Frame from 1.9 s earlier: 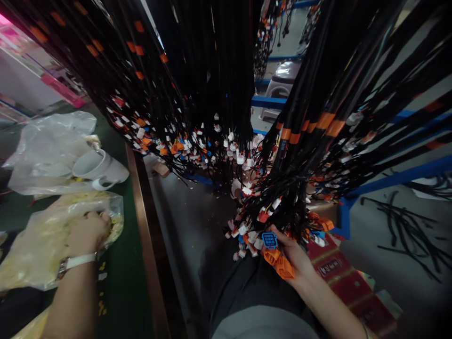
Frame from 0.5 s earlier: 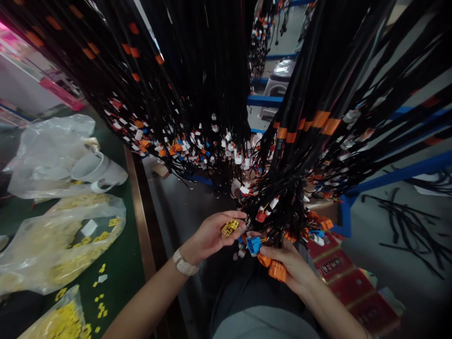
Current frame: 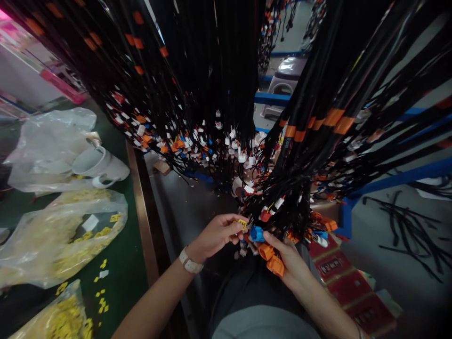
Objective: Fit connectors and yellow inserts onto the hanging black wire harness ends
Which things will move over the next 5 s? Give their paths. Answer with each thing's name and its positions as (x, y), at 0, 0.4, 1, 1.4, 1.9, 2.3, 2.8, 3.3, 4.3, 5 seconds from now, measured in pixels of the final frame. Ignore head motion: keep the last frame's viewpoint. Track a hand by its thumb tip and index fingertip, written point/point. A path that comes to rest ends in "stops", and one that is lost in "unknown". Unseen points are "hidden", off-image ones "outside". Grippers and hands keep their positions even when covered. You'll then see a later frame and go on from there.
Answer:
black wire harness end with blue and orange connectors: (266, 250) (266, 251) (266, 251) (268, 251) (268, 253) (268, 254) (269, 256) (270, 260) (267, 258) (264, 238)
square yellow insert: (244, 225) (246, 229) (253, 231) (252, 232) (256, 236) (256, 238) (256, 241) (257, 242) (259, 243) (252, 218)
rectangular yellow insert: (232, 228) (234, 228) (238, 229) (238, 231) (238, 232) (238, 230) (240, 236) (243, 242) (242, 235) (236, 226)
left hand: (245, 226)/(249, 223) (254, 239)/(248, 227) (257, 240)/(253, 229) (255, 237)/(255, 226) (258, 241)/(257, 231) (259, 244)/(254, 231) (259, 240)/(258, 235) (263, 246)/(263, 242) (259, 238)/(259, 223) (245, 231)/(245, 223)
right hand: (263, 234)/(263, 227) (263, 235)/(264, 227) (263, 234)/(263, 228) (266, 231)/(266, 228) (266, 233)/(265, 231) (265, 234)/(263, 231) (265, 238)/(262, 231) (266, 240)/(263, 236) (264, 237)/(262, 231) (258, 220)/(259, 222)

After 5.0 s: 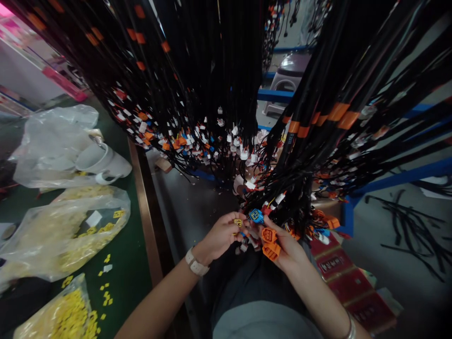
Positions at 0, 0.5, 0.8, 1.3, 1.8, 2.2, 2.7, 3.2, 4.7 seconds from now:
black wire harness end with blue and orange connectors: (266, 234) (263, 221) (261, 219) (262, 220) (262, 220) (262, 220) (262, 221) (262, 221) (266, 221)
square yellow insert: (254, 215) (254, 204) stops
rectangular yellow insert: (238, 222) (235, 217) (238, 220) (247, 226) (254, 233) (258, 235) (260, 237) (258, 236) (257, 232)
left hand: (247, 228)/(246, 220) (243, 222)/(249, 214) (239, 221)/(251, 213) (252, 234)/(252, 222) (262, 243)/(258, 229) (261, 242)/(257, 232) (263, 247)/(255, 239) (265, 248)/(256, 239) (255, 237)/(258, 230)
right hand: (260, 217)/(261, 219) (259, 208)/(262, 207) (256, 204)/(262, 209) (257, 206)/(260, 206) (258, 206)/(259, 207) (259, 206)/(260, 207) (258, 206)/(260, 206) (257, 204)/(258, 207) (260, 207)/(260, 203)

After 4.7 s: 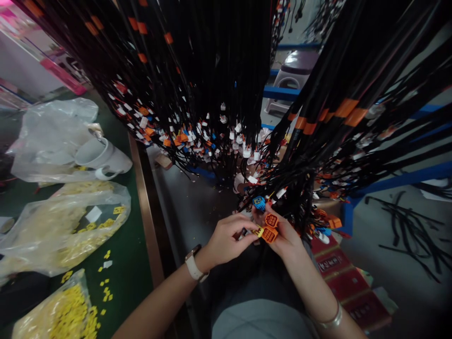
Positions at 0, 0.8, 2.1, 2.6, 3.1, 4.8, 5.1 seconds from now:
black wire harness end with blue and orange connectors: (268, 220) (266, 221) (262, 224) (263, 226) (262, 226) (264, 231) (266, 232)
square yellow insert: (258, 201) (257, 201) (250, 208) (251, 209) (250, 209) (251, 214) (253, 214)
rectangular yellow insert: (260, 232) (263, 234) (263, 240) (269, 246) (269, 244) (265, 247) (267, 247)
left hand: (257, 236)/(261, 229) (265, 243)/(264, 241) (271, 247)/(257, 240) (269, 241)/(259, 243) (270, 248)/(259, 243) (58, 292)/(57, 293) (55, 302)/(64, 297)
right hand: (262, 205)/(263, 202) (261, 207)/(263, 202) (257, 208)/(262, 216) (257, 209)/(261, 216) (256, 209)/(259, 214) (257, 218)/(260, 214) (259, 220)/(259, 215)

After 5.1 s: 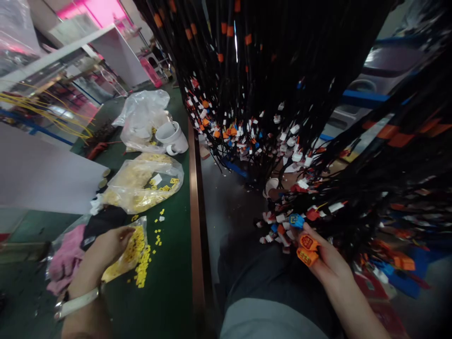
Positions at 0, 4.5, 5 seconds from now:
black wire harness end with blue and orange connectors: (306, 241) (312, 249) (306, 243)
rectangular yellow insert: (304, 257) (311, 267) (304, 259)
right hand: (299, 227)/(301, 222) (303, 229)/(304, 231) (299, 225)/(299, 226)

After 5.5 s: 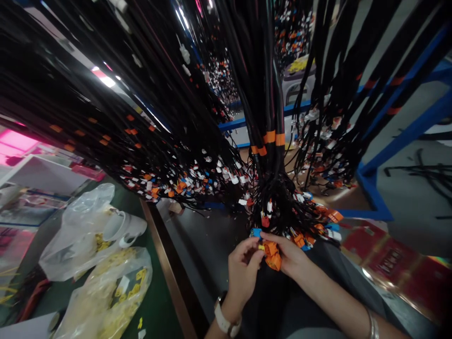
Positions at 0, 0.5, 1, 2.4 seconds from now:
small yellow insert: (261, 248) (266, 249) (267, 250) (271, 254)

